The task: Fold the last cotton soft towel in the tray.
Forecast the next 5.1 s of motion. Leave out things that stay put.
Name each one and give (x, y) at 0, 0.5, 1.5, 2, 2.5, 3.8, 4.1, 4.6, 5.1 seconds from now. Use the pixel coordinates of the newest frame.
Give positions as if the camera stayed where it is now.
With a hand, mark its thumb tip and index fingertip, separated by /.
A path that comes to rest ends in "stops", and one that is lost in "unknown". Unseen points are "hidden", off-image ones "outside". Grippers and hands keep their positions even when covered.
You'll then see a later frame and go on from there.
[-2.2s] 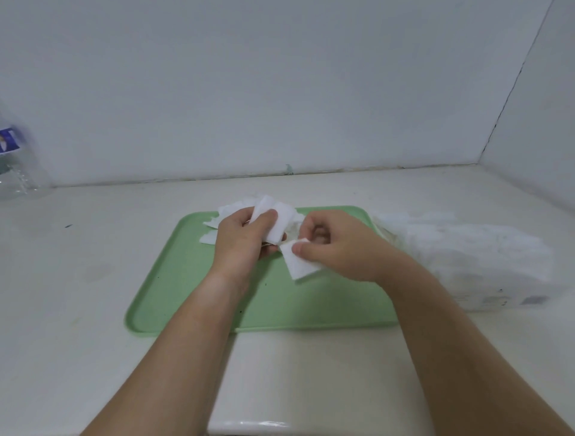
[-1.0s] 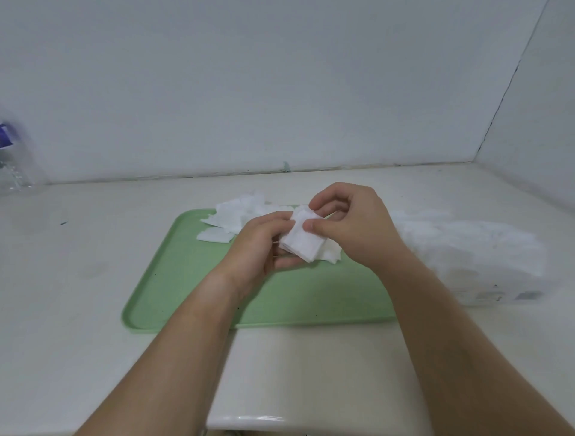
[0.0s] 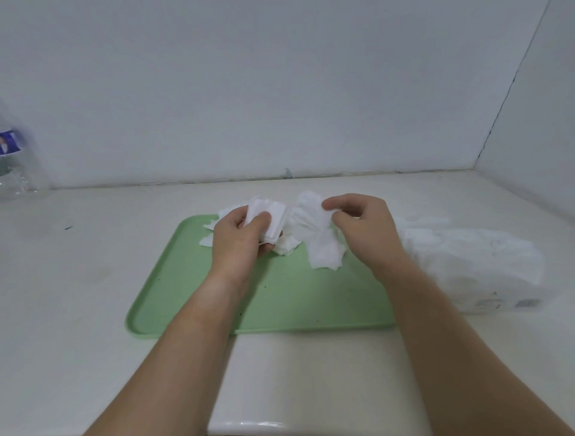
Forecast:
stack of white cotton pads: (267, 220) (281, 226) (302, 232) (335, 216) outside (523, 260) (525, 267) (515, 260) hidden
white cotton pad: (267, 220) (281, 226) hidden hidden hidden hidden hidden hidden hidden
white cotton pad: (313, 212) (325, 202) (305, 232) (338, 214) hidden hidden hidden hidden hidden
left hand: (264, 219)/(272, 215) (281, 222)/(283, 214) (306, 233)/(309, 219) (338, 223)/(324, 207) (511, 230)/(500, 220) (490, 253)/(485, 233) (498, 258)/(488, 231) (493, 257)/(489, 242) (456, 202)/(458, 199)
right hand: (340, 218)/(322, 205) (331, 203)/(337, 185) (307, 227)/(313, 197) (340, 220)/(339, 209) outside (559, 263)/(513, 260) (545, 277)/(510, 266) (521, 273)/(528, 256) (559, 230)/(525, 227)

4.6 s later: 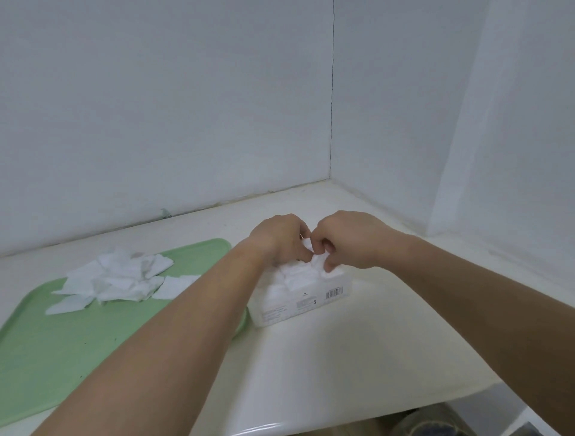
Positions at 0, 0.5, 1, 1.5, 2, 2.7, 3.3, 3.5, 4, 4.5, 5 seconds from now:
white cotton pad: (175, 317) (175, 317) (175, 317) (169, 323) (144, 281) (122, 280) (107, 275) (106, 274) hidden hidden hidden
white cotton pad: (174, 288) (174, 288) (174, 288) (174, 288) (174, 288) (165, 291) (131, 272) (125, 276) (126, 277) (111, 281) (113, 284)
white cotton pad: hidden hidden hidden hidden hidden hidden hidden hidden (157, 295) (185, 286) (145, 276)
stack of white cotton pads: hidden hidden hidden hidden hidden hidden hidden hidden (132, 276) (118, 280) (120, 282)
left hand: (310, 257)/(311, 245) (264, 223)/(272, 219) (122, 307)/(129, 309) (135, 301)/(138, 295) (138, 283)/(145, 277) (113, 286)/(117, 276) (113, 280)/(121, 270) (127, 278)/(135, 268) (134, 276)/(140, 272) (115, 281)/(117, 274) (118, 284)/(120, 276)
right hand: (323, 266)/(322, 252) (327, 231)/(312, 232) (183, 299)/(181, 301) (175, 315)/(175, 312) (129, 277)/(150, 274) (168, 284)/(174, 276) (134, 271)/(139, 265) (128, 274)/(138, 271) (132, 269)/(157, 279) (180, 288)/(188, 262) (152, 271)/(143, 274)

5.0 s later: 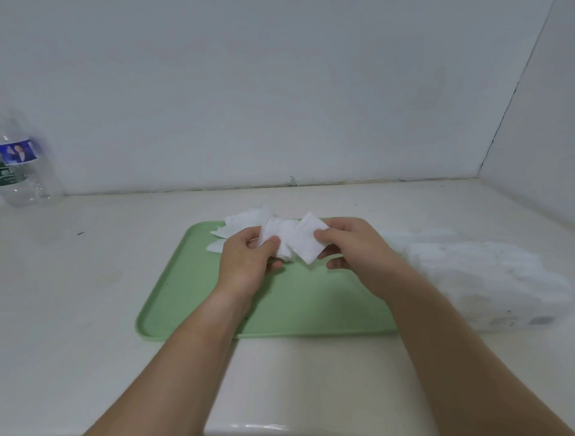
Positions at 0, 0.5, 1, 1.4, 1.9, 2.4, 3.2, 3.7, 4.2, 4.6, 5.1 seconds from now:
white cotton pad: (308, 237) (304, 241) (293, 241) (193, 215) (191, 226) (197, 230) hidden hidden hidden hidden hidden
white cotton pad: hidden hidden hidden (268, 244) (263, 241) (242, 236) (222, 225) (222, 231) (198, 225) (199, 226) hidden
white cotton pad: hidden hidden hidden hidden hidden hidden (243, 254) (243, 254) (255, 250) (248, 254) (228, 224)
stack of white cotton pads: (277, 237) (290, 244) (290, 241) (194, 215) (192, 226) (198, 230) (213, 226) (221, 231) (198, 225) (199, 226) (213, 234)
left hand: (276, 238)/(277, 231) (289, 238)/(301, 235) (300, 240)/(293, 236) (193, 213)/(196, 212) (188, 224)/(194, 224) (194, 228)/(198, 225) (217, 227)/(225, 221) (220, 226)/(228, 224) (196, 224)/(203, 222) (197, 225)/(203, 223) (216, 232)/(223, 227)
right hand: (316, 235)/(305, 235) (308, 243)/(309, 238) (308, 236)/(321, 235) (278, 226)/(260, 231) (255, 229)/(246, 236) (249, 211)/(243, 213) (230, 222)/(234, 216) (238, 217)/(244, 219) (253, 253)/(272, 237) (245, 247)/(245, 242) (233, 214)/(228, 215)

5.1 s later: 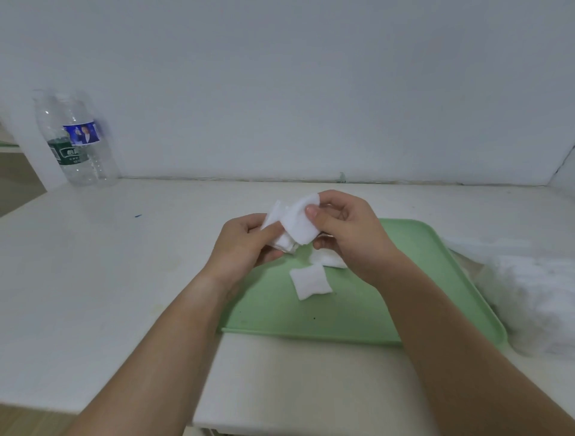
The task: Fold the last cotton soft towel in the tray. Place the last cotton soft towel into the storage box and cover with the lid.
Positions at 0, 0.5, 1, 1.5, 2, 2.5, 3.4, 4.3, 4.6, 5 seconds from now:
white cotton pad: (303, 218) (303, 231) (281, 225) (272, 223) (271, 227) hidden hidden hidden hidden hidden
white cotton pad: (310, 281) (310, 281) (310, 281) (314, 287) (306, 240) (302, 238) (301, 244) hidden hidden hidden
stack of white cotton pads: (279, 227) (297, 235) (281, 226) (272, 225) (272, 229) (294, 241) (300, 243) (444, 275) outside outside
left hand: (283, 225)/(289, 221) (291, 232)/(306, 227) (278, 222)/(282, 222) (269, 219)/(275, 221) (274, 222)/(279, 221) (294, 241)/(301, 232) (303, 245)/(307, 238) (450, 296)/(432, 265) outside/(564, 268) outside
right hand: (307, 209)/(303, 209) (307, 222)/(305, 219) (317, 211)/(315, 213) (310, 280)/(299, 268) (305, 240)/(306, 215) (309, 237)/(311, 209) (304, 240)/(313, 207) (449, 278)/(443, 263) outside outside

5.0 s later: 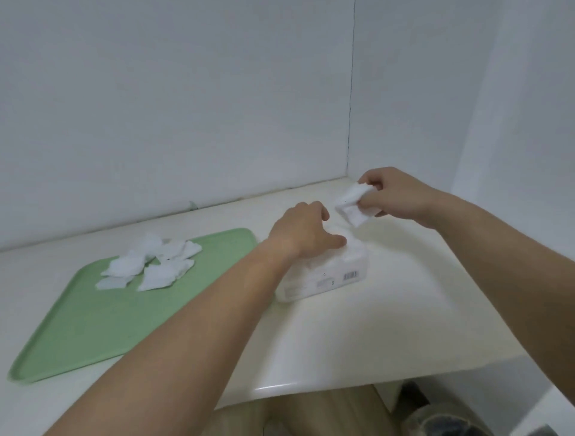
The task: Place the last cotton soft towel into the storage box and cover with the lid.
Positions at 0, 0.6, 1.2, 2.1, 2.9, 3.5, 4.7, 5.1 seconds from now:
stack of white cotton pads: (356, 204) (357, 219) (349, 246) (341, 250) hidden hidden hidden hidden
white cotton pad: hidden hidden hidden hidden hidden (127, 251) (127, 262) (115, 249)
left hand: (344, 238)/(326, 216) (349, 256)/(334, 234) (334, 243)/(328, 234) (337, 241)/(327, 231) (204, 239)/(207, 233) (104, 303)/(103, 283) (120, 259)/(113, 259) (117, 255)/(104, 240)
right hand: (362, 203)/(355, 196) (367, 223)/(359, 213) (361, 240)/(341, 249) (348, 248)/(347, 246) (282, 226)/(270, 232) (171, 270)/(159, 265) (122, 268)/(138, 270) (128, 255)/(125, 255)

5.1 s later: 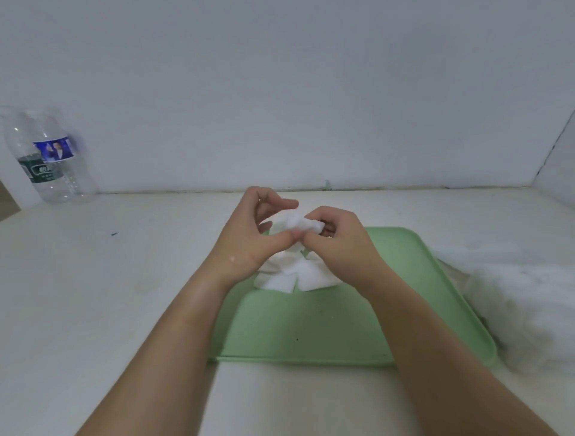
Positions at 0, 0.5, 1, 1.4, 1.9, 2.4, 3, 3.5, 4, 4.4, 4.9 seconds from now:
white cotton pad: (296, 226) (268, 212) (258, 213) (254, 205) (276, 226) (292, 223) (232, 207) (247, 208) (276, 228) (287, 228) (293, 239)
white cotton pad: (276, 282) (276, 282) (289, 272) (293, 234) (291, 222) (297, 223) (232, 207) (247, 209) (276, 228) hidden hidden
white cotton pad: hidden hidden hidden (288, 263) (288, 263) (288, 263) (288, 263) (292, 250) (317, 210) (296, 233) (294, 238)
left hand: (304, 236)/(284, 212) (266, 212)/(263, 210) (257, 209)/(258, 211) (254, 202)/(254, 201) (284, 224)/(280, 217) (281, 216)/(292, 217) (231, 204)/(232, 203) (246, 209)/(243, 212) (275, 222)/(277, 219) (290, 228)/(295, 217) (289, 218)/(299, 230)
right hand: (303, 236)/(300, 235) (303, 227)/(301, 234) (281, 269)/(278, 275) (295, 239)/(287, 230) (296, 223)/(294, 219) (302, 221)/(305, 223) (288, 247)/(287, 243) (292, 243)/(288, 245) (323, 209)/(321, 199) (302, 222)/(307, 204) (299, 226)/(312, 211)

